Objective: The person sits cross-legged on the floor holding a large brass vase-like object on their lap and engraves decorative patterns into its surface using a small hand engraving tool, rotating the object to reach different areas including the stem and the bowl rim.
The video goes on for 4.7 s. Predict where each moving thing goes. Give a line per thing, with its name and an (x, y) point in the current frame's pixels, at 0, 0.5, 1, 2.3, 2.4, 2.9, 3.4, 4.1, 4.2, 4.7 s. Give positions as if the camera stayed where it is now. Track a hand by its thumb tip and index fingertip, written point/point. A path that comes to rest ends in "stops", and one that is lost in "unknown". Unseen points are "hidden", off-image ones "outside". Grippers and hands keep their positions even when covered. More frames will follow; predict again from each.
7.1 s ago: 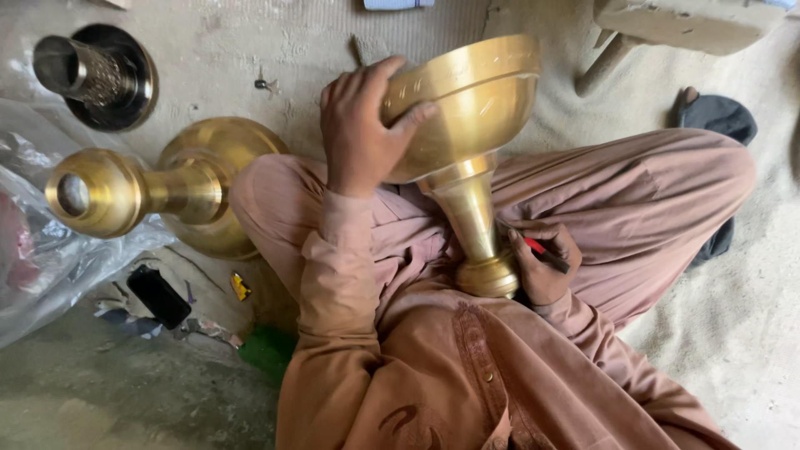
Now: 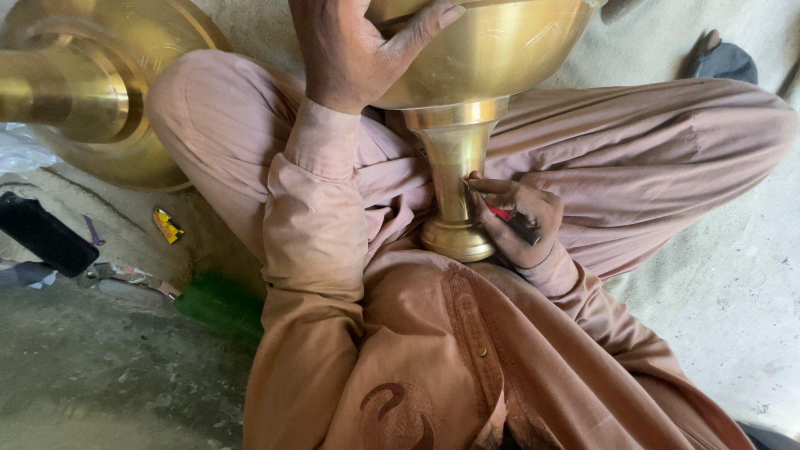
large brass vase: hidden hidden (461, 90) (488, 76) (492, 74) (479, 67) (437, 58) (451, 23) (451, 31) (446, 68)
red-banded engraving tool: (502, 214) (492, 227) (482, 250) (536, 195) (532, 194) (539, 189) (508, 192) (512, 167) (510, 170) (512, 186)
right hand: (478, 202)/(494, 208) (470, 216)/(480, 217) (462, 245)/(466, 239) (505, 196)/(519, 194) (507, 196)/(520, 191) (519, 196)/(527, 188) (489, 205)/(498, 195) (498, 181)/(503, 170) (495, 184)/(501, 173) (478, 186)/(494, 180)

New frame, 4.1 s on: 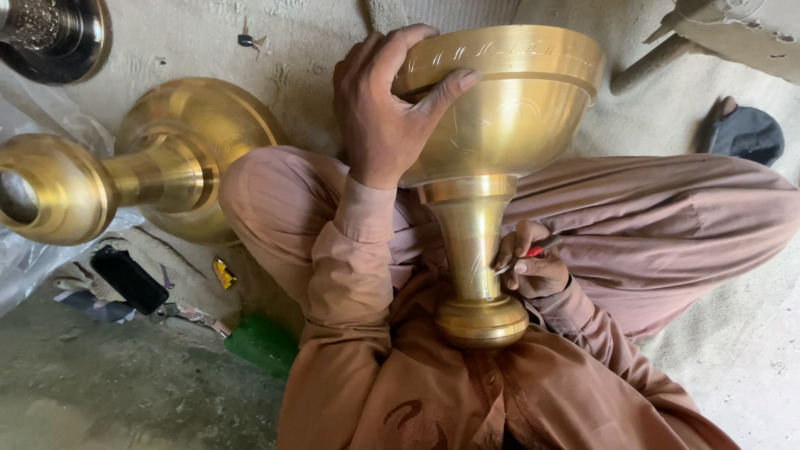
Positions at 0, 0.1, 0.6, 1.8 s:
large brass vase: (468, 165) (468, 168) (466, 189) (458, 206)
red-banded engraving tool: (531, 252) (530, 255) (529, 276) (509, 283)
left hand: (472, 78)/(424, 34) (467, 82)/(421, 44) (422, 100)/(391, 83) (438, 116)/(404, 94)
right hand: (519, 266)/(524, 254) (516, 267)/(522, 257) (498, 275)/(513, 271) (484, 265)/(497, 272)

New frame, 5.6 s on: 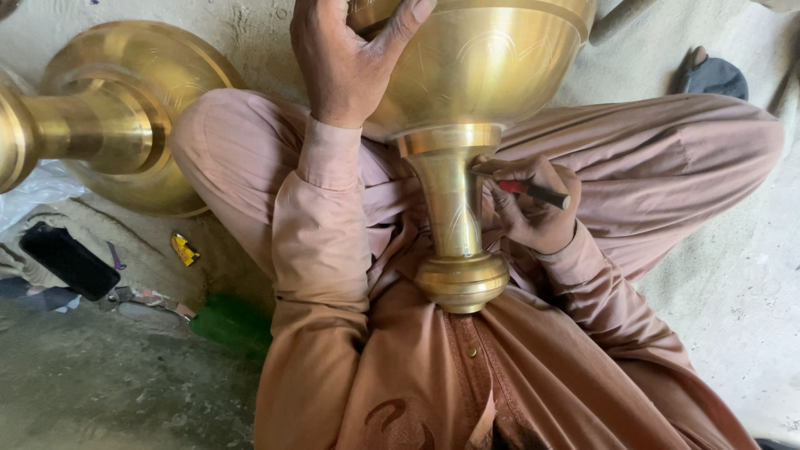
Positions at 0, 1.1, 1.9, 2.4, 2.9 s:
red-banded engraving tool: (515, 186) (504, 209) (502, 213) (497, 218) (502, 221)
right hand: (491, 182)/(504, 178) (478, 191)/(494, 197) (475, 194)/(492, 200) (471, 205)/(483, 209) (482, 210)/(492, 209)

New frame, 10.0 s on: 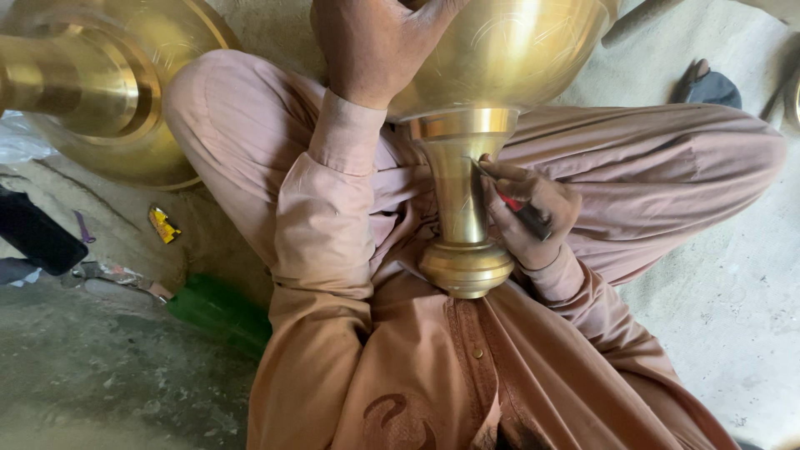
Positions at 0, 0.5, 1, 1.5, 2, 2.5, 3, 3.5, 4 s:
large brass vase: hidden (464, 100) (471, 98) (476, 96) (484, 85) (493, 83) (488, 89) (488, 110) (482, 107)
red-banded engraving tool: (511, 204) (511, 202) (510, 215) (502, 244) (501, 242) (528, 199) (546, 232) (532, 192) (526, 186)
right hand: (484, 184)/(501, 190) (483, 182)/(502, 190) (480, 203)/(498, 206) (476, 241)/(486, 233) (478, 239)/(491, 238) (498, 212)/(510, 208) (525, 245)/(534, 235) (510, 186)/(523, 182) (500, 170)/(516, 173)

